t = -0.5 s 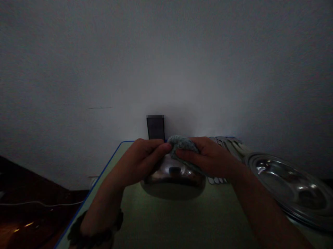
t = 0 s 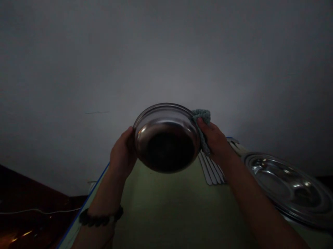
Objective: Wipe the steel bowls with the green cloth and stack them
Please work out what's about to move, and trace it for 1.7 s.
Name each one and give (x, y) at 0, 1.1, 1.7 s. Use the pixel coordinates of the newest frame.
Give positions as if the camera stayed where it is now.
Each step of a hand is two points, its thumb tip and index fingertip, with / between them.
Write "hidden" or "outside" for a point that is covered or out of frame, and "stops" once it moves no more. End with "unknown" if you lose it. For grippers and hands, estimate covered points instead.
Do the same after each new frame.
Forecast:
steel bowl: (166, 138) (172, 176) (159, 137)
green cloth: (202, 124) (188, 137) (190, 138)
left hand: (134, 127)/(138, 137) (157, 145)/(158, 163) (129, 132)/(139, 130)
right hand: (196, 120)/(188, 127) (183, 140)/(184, 148) (189, 129)/(180, 130)

